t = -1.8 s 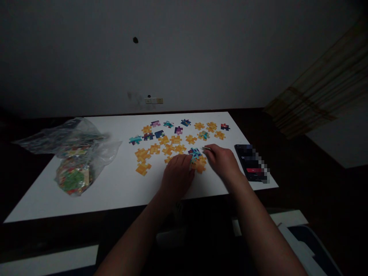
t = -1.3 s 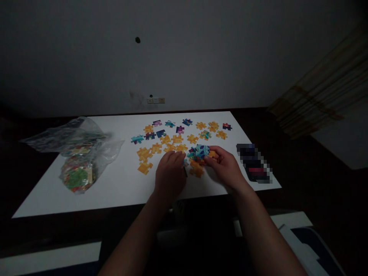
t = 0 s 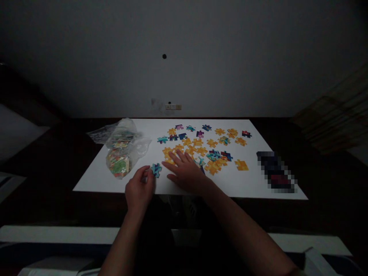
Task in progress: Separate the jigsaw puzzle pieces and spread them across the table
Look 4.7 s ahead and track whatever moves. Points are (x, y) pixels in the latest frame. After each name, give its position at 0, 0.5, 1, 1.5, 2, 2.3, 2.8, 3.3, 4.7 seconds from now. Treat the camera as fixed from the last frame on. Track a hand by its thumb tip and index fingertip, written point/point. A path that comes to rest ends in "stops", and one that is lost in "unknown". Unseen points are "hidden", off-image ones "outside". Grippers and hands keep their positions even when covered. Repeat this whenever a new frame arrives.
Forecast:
teal leaf-pattern corner piece: (156, 170) (162, 166) stops
navy and orange puzzle piece: (205, 168) (205, 168) (205, 168) hidden hidden hidden (200, 171) (196, 165) hidden
pale teal and white puzzle piece: (200, 162) (200, 162) (200, 162) (199, 162) (199, 164) (199, 165) (199, 166) (194, 159) (193, 158)
green, orange and maroon puzzle piece: hidden hidden hidden (214, 151) (225, 170) (221, 168) (226, 174) (217, 172) hidden
left hand: (152, 171)/(151, 167) (164, 174)/(159, 162) (178, 174)/(169, 160) (207, 187)/(214, 175) (211, 182)/(213, 171) (210, 184)/(212, 179) (216, 187)/(221, 181) (207, 177)/(214, 171) (198, 176)/(198, 164)
right hand: (170, 174)/(165, 162) (188, 178)/(187, 163) (214, 164)/(210, 153) (218, 153)/(215, 152) (233, 179)/(226, 175) (227, 178)/(220, 175) (235, 188)/(229, 183) (230, 188)/(220, 179) (216, 176)/(211, 164)

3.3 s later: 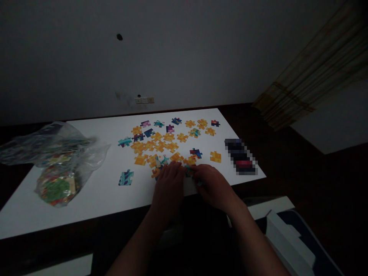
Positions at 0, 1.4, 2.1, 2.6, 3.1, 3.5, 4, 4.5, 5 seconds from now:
green and yellow puzzle piece: (195, 133) (195, 133) (195, 133) (193, 130) (193, 117) stops
yellow edge puzzle piece: (202, 123) (202, 123) (202, 123) (202, 123) (202, 123) (202, 123) (202, 123) (205, 116) (204, 118)
pale teal and white puzzle piece: (163, 161) (162, 159) (165, 155) (166, 153) (166, 153) hidden hidden hidden hidden
green, orange and maroon puzzle piece: (189, 169) hidden (184, 162) (187, 162) stops
left hand: (178, 177)/(185, 169) (169, 178)/(169, 164) (172, 172)/(171, 158) (171, 172)/(168, 158) (170, 173)/(169, 158) (175, 173)/(171, 157) (176, 167)/(171, 151) stops
right hand: (202, 184)/(191, 178) (188, 174)/(183, 162) (189, 158)/(186, 158) (195, 130)/(193, 125) (198, 117)/(195, 116) (215, 124)/(211, 123) (207, 126)/(205, 125) (207, 117)/(205, 115) (220, 121)/(215, 120)

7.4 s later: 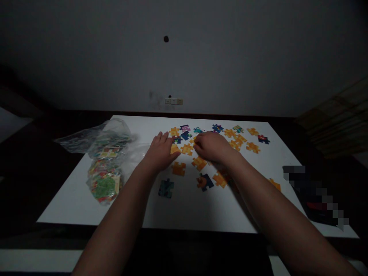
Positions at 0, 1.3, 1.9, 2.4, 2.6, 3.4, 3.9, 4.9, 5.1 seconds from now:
teal and purple edge piece: hidden hidden hidden hidden hidden (260, 199) (248, 194) (233, 176) (233, 176)
dark blue corner puzzle piece: (185, 136) (182, 128) (176, 125) (170, 125) stops
pink and purple edge piece: (185, 128) hidden hidden (177, 124) (189, 126) stops
left hand: (178, 152)/(174, 140) (184, 151)/(173, 137) (187, 151)/(172, 136) (188, 160)/(179, 138) (191, 170)/(185, 141) (166, 196)/(170, 187) (167, 193)/(164, 184) (203, 182)/(205, 167) (203, 181)/(207, 174)
right hand: (195, 143)/(197, 146) (184, 124)/(181, 120) (176, 125)/(175, 123) (175, 116)/(175, 119) (196, 121)/(194, 123) (269, 216)/(259, 197) (257, 216)/(250, 200) (260, 191)/(263, 176) (261, 191)/(263, 179)

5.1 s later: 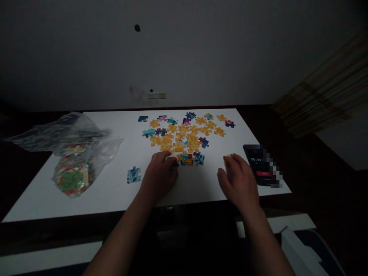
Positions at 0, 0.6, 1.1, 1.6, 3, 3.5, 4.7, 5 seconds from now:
left hand: (173, 167)/(177, 160) (157, 165)/(158, 148) (167, 169)/(172, 153) (170, 169)/(178, 162) (173, 173)/(179, 166) stops
right hand: (222, 169)/(225, 158) (221, 170)/(222, 162) (221, 170)/(222, 162) (221, 170)/(221, 162) (198, 140)/(202, 134) (194, 143)/(193, 141) (190, 145)/(190, 149) (190, 144)/(192, 149)

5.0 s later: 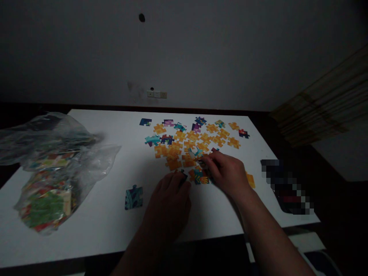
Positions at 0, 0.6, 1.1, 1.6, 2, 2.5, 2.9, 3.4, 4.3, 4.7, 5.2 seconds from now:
navy and red edge piece: (244, 133) (244, 133) (244, 133) (244, 133) (238, 135) (234, 148) (238, 152) stops
yellow edge puzzle piece: (234, 126) (234, 126) (234, 126) (234, 126) (234, 126) (234, 126) (228, 128) (233, 139) (236, 144) stops
pale teal and white puzzle piece: (195, 152) (195, 152) (195, 152) (195, 152) (195, 152) (195, 152) (195, 152) (195, 152) (200, 150) (226, 150) (211, 159)
left hand: (181, 193)/(189, 187) (181, 190)/(189, 186) (182, 189)/(190, 186) (183, 188)/(191, 185) (181, 189)/(190, 185) (181, 189)/(190, 185) (182, 190)/(191, 185) (182, 191)/(190, 186) (182, 191)/(189, 182) (184, 193)/(192, 179) (191, 203)/(202, 190)
right hand: (204, 158)/(204, 163) (202, 167)/(200, 161) (208, 165)/(205, 154) (221, 152)/(217, 152) (239, 139)/(235, 136) (230, 147)/(232, 143) (228, 133)/(223, 131) (238, 135)/(234, 138) (203, 152)/(197, 145) (229, 149)/(222, 142) (211, 167)/(211, 172)

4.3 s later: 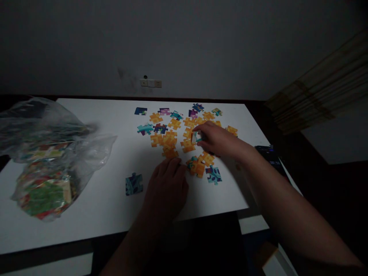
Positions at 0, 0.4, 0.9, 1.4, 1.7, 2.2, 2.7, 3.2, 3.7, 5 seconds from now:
navy and orange puzzle piece: (178, 167) (178, 167) (178, 167) (178, 167) (178, 167) (178, 167) (178, 167) (178, 167) (178, 167) (183, 175)
pale teal and white puzzle piece: (197, 138) (222, 137) (208, 146) (195, 153) hidden hidden hidden hidden hidden hidden
left hand: (181, 177)/(187, 169) (182, 178)/(190, 165) (189, 187)/(200, 174) (193, 186)/(200, 183) (193, 185)/(201, 182) (192, 180)/(198, 177) (164, 164)/(166, 156) (157, 166)/(156, 144) (156, 167)/(156, 144) (179, 173)/(175, 159)
right hand: (200, 140)/(194, 134) (226, 136)/(218, 129) (208, 154)/(208, 158) (197, 147)/(193, 148) (197, 147)/(194, 148) (196, 149)/(192, 149) (198, 149)/(192, 147) (197, 150)/(191, 148) (197, 150)/(191, 148) (188, 155)/(186, 155)

